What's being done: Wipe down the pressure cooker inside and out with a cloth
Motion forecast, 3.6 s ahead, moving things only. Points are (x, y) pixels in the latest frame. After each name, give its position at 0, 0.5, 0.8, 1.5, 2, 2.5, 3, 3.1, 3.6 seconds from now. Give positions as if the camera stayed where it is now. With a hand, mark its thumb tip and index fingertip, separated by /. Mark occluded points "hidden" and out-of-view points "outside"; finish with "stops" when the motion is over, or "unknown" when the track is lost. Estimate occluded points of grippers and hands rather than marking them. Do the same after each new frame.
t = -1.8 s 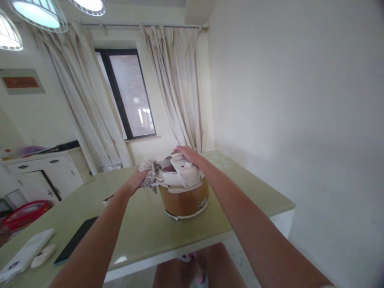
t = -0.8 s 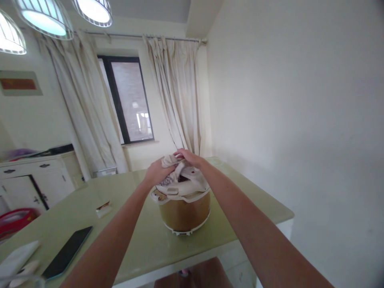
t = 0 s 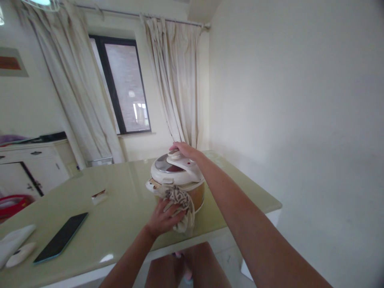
patterned beige cloth: (180, 206) (150, 198) (175, 207) (193, 198) (198, 193) (216, 190) (187, 206) (188, 203) (175, 205)
gold and white pressure cooker: (178, 182) (178, 189) (180, 184) (177, 182) (171, 178) (171, 178) (180, 182) (180, 181) (177, 180)
left hand: (176, 215)/(183, 215) (153, 196)/(154, 188) (175, 210)/(165, 198) (192, 211)/(201, 206) (199, 205)/(197, 174) (173, 190)/(174, 167) (162, 179)/(168, 168) (161, 179)/(167, 168) (168, 177)/(172, 166)
right hand: (173, 144)/(169, 152) (173, 144)/(169, 152) (173, 143)/(169, 151) (174, 141)/(171, 151) (188, 228)/(201, 181) (214, 194)/(219, 185) (184, 221)/(181, 205) (182, 220)/(176, 206) (170, 228)/(160, 217)

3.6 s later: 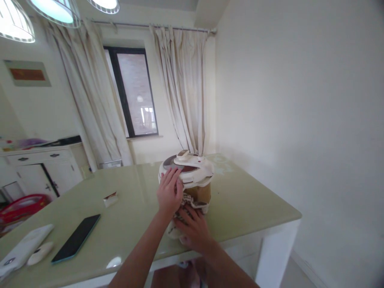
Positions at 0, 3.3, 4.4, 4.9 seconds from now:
patterned beige cloth: (185, 210) (178, 178) (208, 208) (165, 204)
left hand: (178, 180)/(182, 169) (156, 195)/(163, 196) (161, 206)/(159, 192) unknown
right hand: (180, 234)/(171, 222) (154, 182)/(158, 170) (204, 215)/(204, 199) (154, 210)/(150, 198)

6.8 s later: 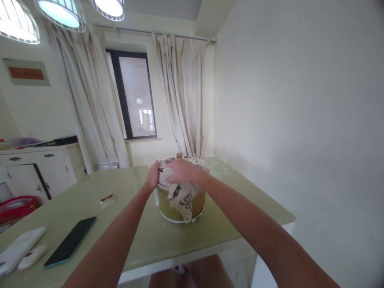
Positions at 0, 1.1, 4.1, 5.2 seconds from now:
patterned beige cloth: (181, 192) (213, 188) (180, 203) (184, 203)
gold and white pressure cooker: (181, 192) (181, 190) (184, 200) (185, 201)
left hand: (159, 158)/(168, 164) (156, 167)/(159, 163) (158, 183)/(163, 179) (160, 184)/(163, 181)
right hand: (169, 180)/(168, 173) (209, 166)/(207, 165) (158, 196)/(161, 187) (162, 198)/(164, 188)

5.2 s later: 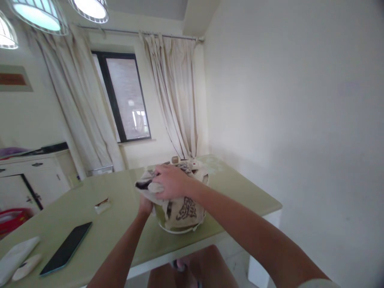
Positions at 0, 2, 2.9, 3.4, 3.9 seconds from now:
patterned beige cloth: (178, 200) (173, 211) (190, 224) (196, 227) (200, 217)
left hand: (155, 184)/(157, 181) (147, 188)/(156, 192) (150, 182)/(155, 176) stops
right hand: (155, 197)/(158, 187) (148, 229)/(149, 223) (162, 227)/(162, 224) (189, 227)/(191, 219) (203, 203)/(204, 200)

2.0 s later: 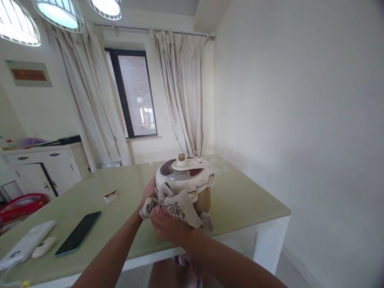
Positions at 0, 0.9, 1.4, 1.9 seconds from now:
patterned beige cloth: (178, 207) (193, 222) (200, 225) (203, 215)
left hand: (153, 183)/(161, 187) (157, 177)/(161, 172) stops
right hand: (153, 223)/(154, 217) (166, 222)/(166, 219) (193, 224)/(195, 217) (208, 203)/(209, 199)

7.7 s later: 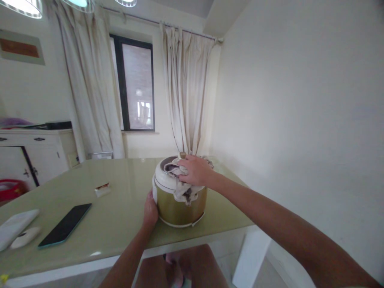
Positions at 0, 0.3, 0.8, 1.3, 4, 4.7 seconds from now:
patterned beige cloth: (188, 182) (173, 179) (203, 178) (191, 173) (181, 192) hidden
left hand: (151, 193)/(157, 187) (151, 193)/(157, 187) (151, 192)/(157, 186) (151, 192)/(158, 187) (146, 191)/(142, 182) (210, 184)/(212, 159)
right hand: (178, 176)/(177, 165) (165, 170)/(166, 167) (192, 172)/(191, 167) (186, 173)/(182, 166) (163, 189)/(161, 182) unknown

